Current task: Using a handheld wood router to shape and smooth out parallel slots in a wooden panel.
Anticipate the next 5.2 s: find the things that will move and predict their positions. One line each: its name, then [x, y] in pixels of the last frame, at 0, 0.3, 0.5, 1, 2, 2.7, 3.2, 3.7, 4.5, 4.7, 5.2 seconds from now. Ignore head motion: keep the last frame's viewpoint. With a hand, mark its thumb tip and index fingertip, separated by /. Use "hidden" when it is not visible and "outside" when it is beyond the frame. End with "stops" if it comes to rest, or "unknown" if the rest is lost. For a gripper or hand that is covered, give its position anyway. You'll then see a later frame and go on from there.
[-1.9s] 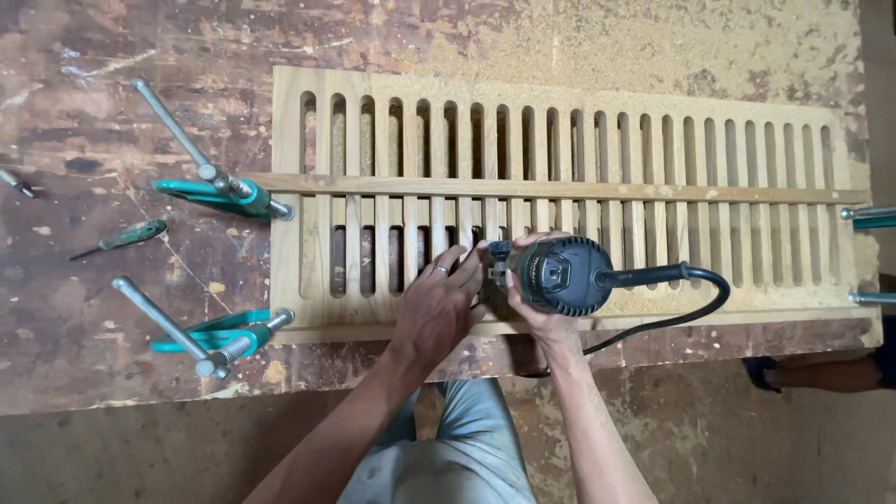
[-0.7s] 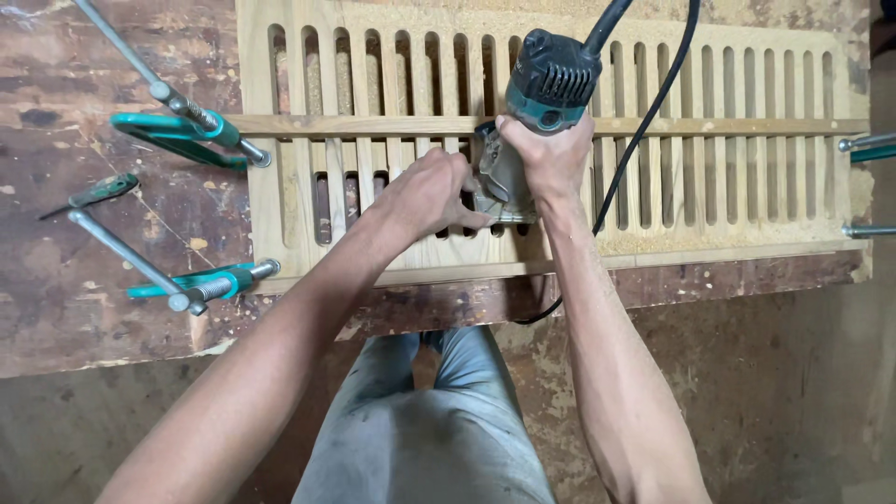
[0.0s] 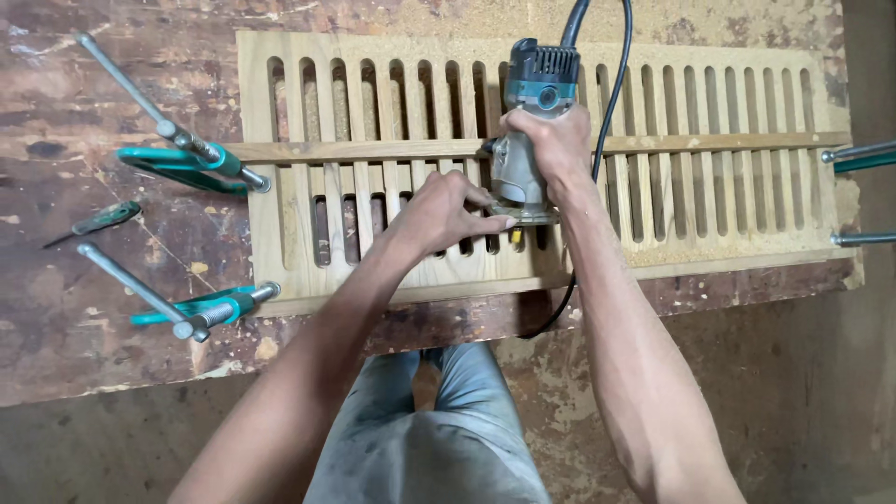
black and teal corded trim router: [533, 133] [542, 137] [547, 140] [558, 171] [561, 199] [561, 176] [554, 174] [557, 169] [559, 213] [561, 191] [560, 196]
left hand: [510, 228]/[496, 208] [517, 230]/[496, 209] [512, 238]/[496, 210] [513, 255]/[497, 219] [498, 244]/[490, 204] [497, 225]/[488, 185] [506, 219]/[495, 185] [504, 224]/[492, 195] [512, 251]/[496, 228] [506, 241]/[498, 221] [480, 305]/[472, 285]
right hand: [496, 124]/[514, 117] [521, 124]/[530, 112] [515, 130]/[534, 128] [508, 172]/[533, 156] [513, 204]/[544, 170] [509, 177]/[543, 146] [506, 177]/[529, 149] [510, 194]/[532, 151] [510, 238]/[528, 201] [518, 221]/[536, 186] [511, 222]/[527, 187]

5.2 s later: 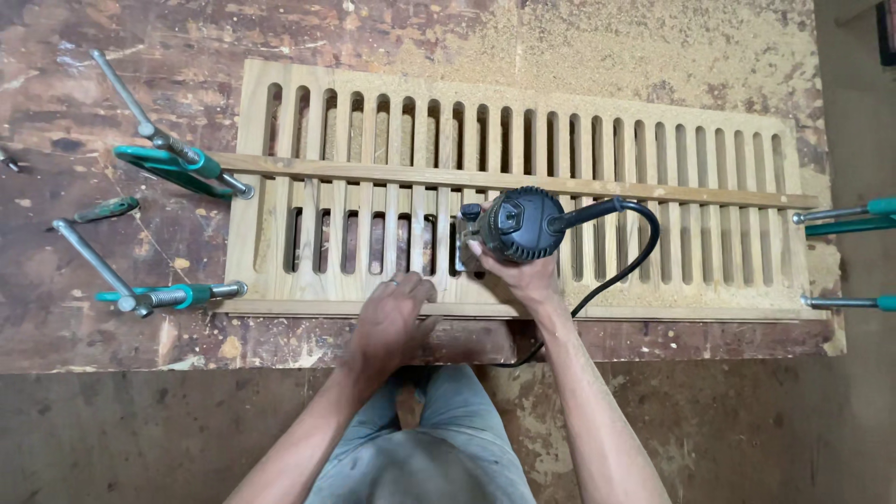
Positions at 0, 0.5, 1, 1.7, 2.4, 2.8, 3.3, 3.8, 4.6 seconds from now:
black and teal corded trim router: [514, 228] [512, 265] [518, 241] [515, 284] [507, 290] [509, 269] [512, 229] [511, 262] [511, 217]
left hand: [438, 327]/[431, 306] [444, 339]/[437, 311] [516, 326]/[513, 308] [467, 338]/[449, 244] [464, 322]/[449, 241] [464, 287]/[450, 230] [460, 259]/[456, 214] [453, 284]/[458, 243] [422, 199]/[452, 177]
right hand: [467, 247]/[483, 217] [469, 274]/[486, 246] [474, 259]/[496, 213] [474, 275]/[496, 236] [462, 267]/[484, 234] [464, 247]/[487, 211] [467, 221]/[487, 189] [458, 247]/[487, 211] [462, 223]/[488, 183]

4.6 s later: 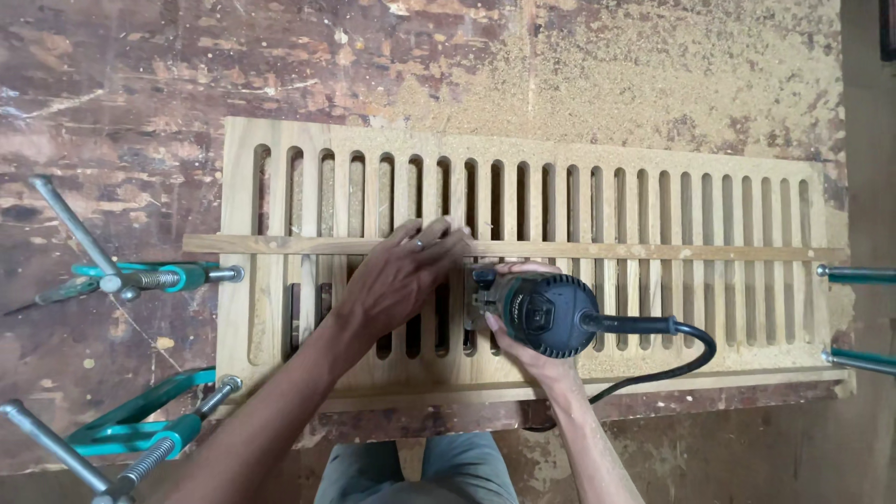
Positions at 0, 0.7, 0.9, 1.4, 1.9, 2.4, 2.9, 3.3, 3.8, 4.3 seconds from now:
black and teal corded trim router: [538, 311] [538, 304] [545, 302] [539, 294] [538, 327] [540, 359] [541, 335] [546, 382] [534, 365] [524, 285]
left hand: [434, 276]/[468, 252] [479, 324]/[476, 276] [485, 320]/[479, 270] [488, 329]/[486, 284] [481, 363]/[478, 326] [471, 377]/[475, 342] [503, 398]/[503, 379] [342, 399]/[348, 378] [467, 416]/[462, 342] [486, 332]/[477, 307]
right hand: [481, 314]/[511, 270] [483, 303]/[510, 263] [496, 296]/[516, 272] [491, 306]/[515, 283] [487, 347]/[512, 313] [491, 374]/[519, 337] [502, 346]/[527, 303] [506, 392]/[529, 348] [493, 370]/[523, 331] [490, 296]/[527, 278]

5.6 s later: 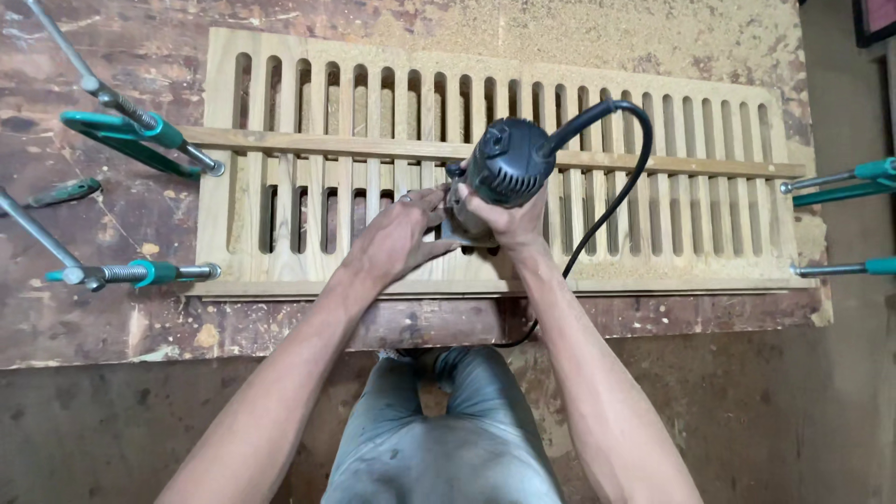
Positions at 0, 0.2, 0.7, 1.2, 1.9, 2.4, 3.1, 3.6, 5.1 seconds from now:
black and teal corded trim router: [497, 175] [496, 160] [491, 140] [485, 137] [513, 146] [526, 210] [530, 196] [531, 179] [530, 170]
left hand: [464, 252]/[452, 220] [452, 246]/[440, 219] [461, 232]/[402, 227] [473, 227]/[459, 230] [492, 241]/[466, 231] [474, 262]/[463, 230] [477, 249]/[465, 216] [475, 231]/[465, 201] [480, 224]/[470, 197]
right hand: [450, 187]/[467, 169] [449, 167]/[468, 149] [461, 137]/[478, 117] [464, 128]/[460, 132] [490, 145]/[514, 111] [478, 226]/[489, 197] [480, 212]/[498, 179] [479, 198]/[495, 163] [484, 186]/[512, 148]

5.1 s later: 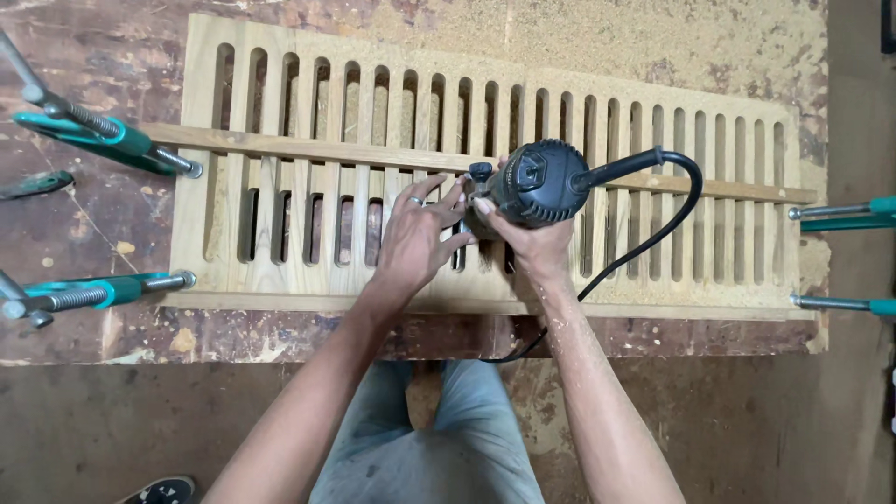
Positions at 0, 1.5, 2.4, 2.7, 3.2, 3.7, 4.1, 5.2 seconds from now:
black and teal corded trim router: [528, 189] [526, 245] [522, 215] [525, 253] [527, 239] [526, 258] [527, 232] [526, 276]
left hand: [472, 240]/[464, 210] [473, 327]/[463, 246] [404, 325]/[389, 296] [389, 310]/[447, 244] [417, 278]/[468, 222] [432, 307]/[456, 245] [529, 346]/[521, 332] [448, 323]/[457, 234]
right hand: [477, 207]/[509, 168] [476, 261]/[503, 224] [485, 246]/[524, 209] [479, 263]/[500, 241] [484, 251]/[505, 230] [479, 263]/[498, 241] [475, 253]/[499, 219] [478, 275]/[499, 247]

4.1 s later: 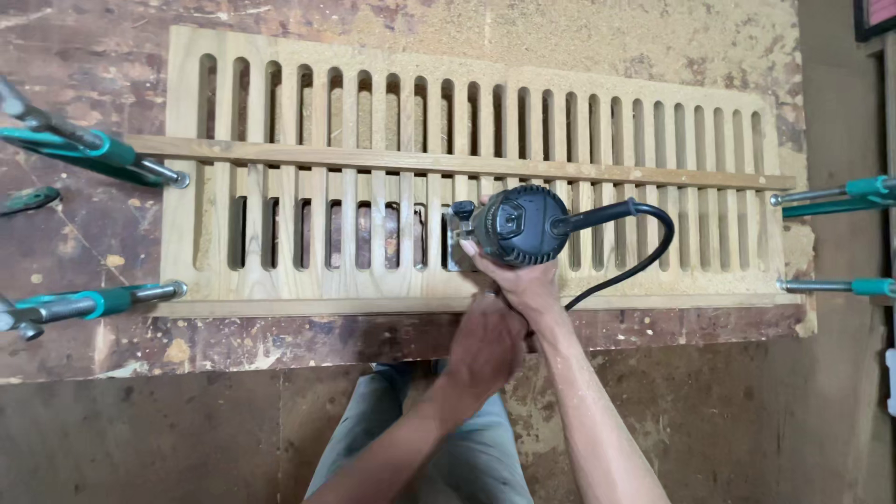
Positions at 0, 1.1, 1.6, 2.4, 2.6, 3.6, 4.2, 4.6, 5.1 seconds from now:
black and teal corded trim router: [512, 228] [514, 272] [510, 273] [512, 209] [506, 190] [514, 242] [513, 266] [515, 227] [510, 175]
left hand: [521, 342]/[513, 328] [440, 322]/[444, 234] [459, 329]/[443, 233] [454, 329]/[438, 228] [458, 307]/[445, 224] [429, 289]/[446, 268] [455, 295]/[455, 258] [455, 282]/[451, 234] [457, 270]/[445, 225]
right hand: [463, 251]/[485, 216] [466, 273]/[485, 244] [455, 276]/[483, 239] [459, 220]/[487, 191] [458, 202]/[480, 174] [467, 253]/[483, 228] [470, 264]/[491, 242] [467, 238]/[483, 219] [456, 182]/[498, 154]

